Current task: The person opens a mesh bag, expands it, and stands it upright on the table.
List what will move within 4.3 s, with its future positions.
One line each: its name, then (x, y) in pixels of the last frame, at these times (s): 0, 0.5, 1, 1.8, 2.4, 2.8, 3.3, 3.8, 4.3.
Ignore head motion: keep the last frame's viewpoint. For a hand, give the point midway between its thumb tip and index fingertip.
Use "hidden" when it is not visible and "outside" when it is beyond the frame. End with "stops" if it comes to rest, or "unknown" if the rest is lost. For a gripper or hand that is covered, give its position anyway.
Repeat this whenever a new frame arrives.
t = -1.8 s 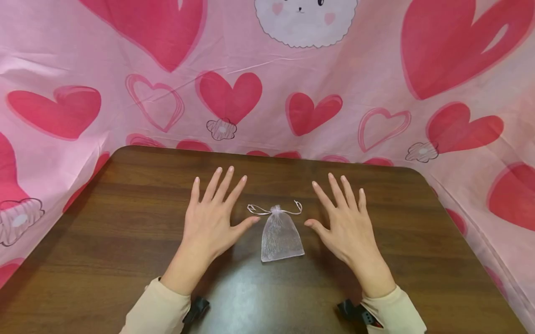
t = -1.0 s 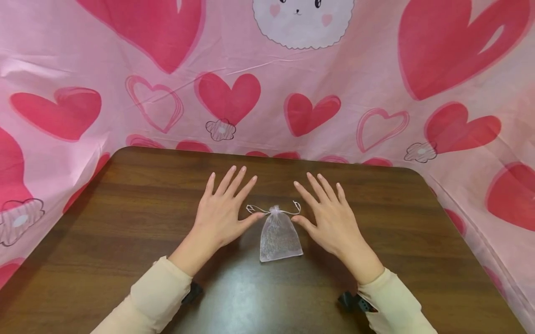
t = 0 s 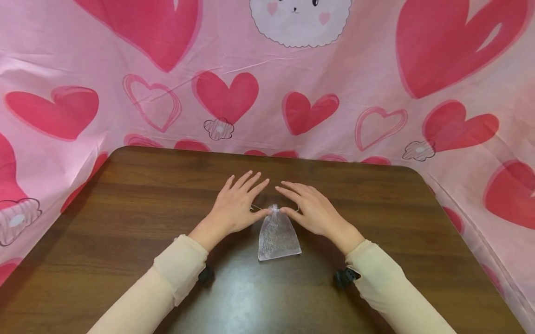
left hand: (270, 196) (269, 207) (271, 215) (272, 213) (275, 217) (272, 221) stops
right hand: (278, 200) (278, 202) (276, 212) (280, 215) (283, 221) (281, 222) (280, 222) (282, 223) (286, 221)

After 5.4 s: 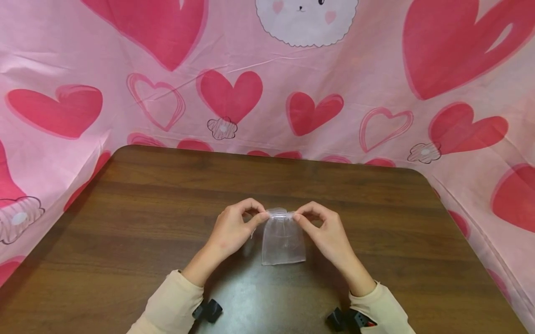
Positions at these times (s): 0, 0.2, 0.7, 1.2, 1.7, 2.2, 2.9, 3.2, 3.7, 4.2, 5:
white mesh drawstring bag: (283, 239) (283, 237) (280, 235) (279, 237) (278, 242) (278, 245) (276, 249) (273, 248) (274, 242) (273, 232) (271, 226)
left hand: (267, 217) (266, 216) (262, 213) (261, 214) (259, 218) (258, 221) (256, 225) (255, 224) (259, 221) (260, 221) (259, 214)
right hand: (294, 217) (295, 216) (299, 216) (300, 217) (300, 222) (300, 223) (299, 227) (299, 228) (300, 225) (300, 221) (290, 222)

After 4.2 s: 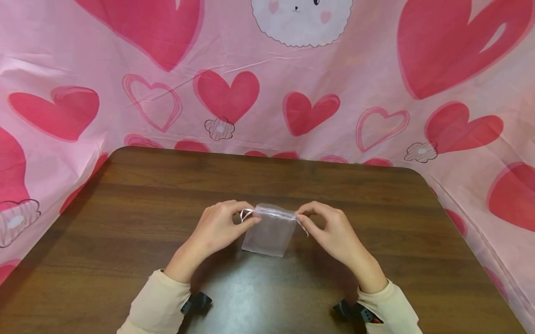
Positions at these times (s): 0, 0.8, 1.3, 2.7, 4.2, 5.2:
white mesh drawstring bag: (270, 231) (268, 226) (273, 220) (278, 212) (276, 212) (272, 220)
left hand: (257, 221) (256, 213) (260, 217) (260, 215) (258, 215) (259, 209)

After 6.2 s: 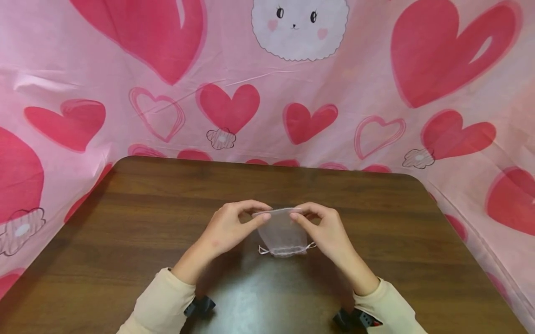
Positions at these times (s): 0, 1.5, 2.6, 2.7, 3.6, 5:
white mesh drawstring bag: (283, 232) (279, 216) (282, 232) (280, 231) (281, 223) (281, 228)
left hand: (270, 215) (276, 220) (282, 219) stops

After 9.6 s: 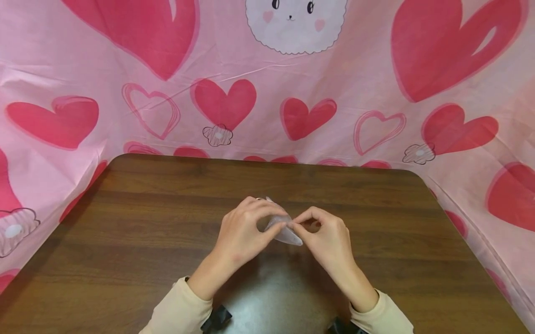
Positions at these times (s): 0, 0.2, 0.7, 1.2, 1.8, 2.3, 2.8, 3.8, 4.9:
white mesh drawstring bag: (283, 228) (282, 230) (282, 228) (280, 230) (272, 220) (272, 224) (271, 222) (274, 237) (279, 233)
left hand: (287, 222) (281, 219) (277, 218) (276, 224) (273, 220) (272, 224) (269, 224) (274, 229) (272, 219)
right hand: (292, 226) (290, 225) (291, 227) (291, 227) (290, 230) (289, 230) (281, 232) (288, 231) (293, 226)

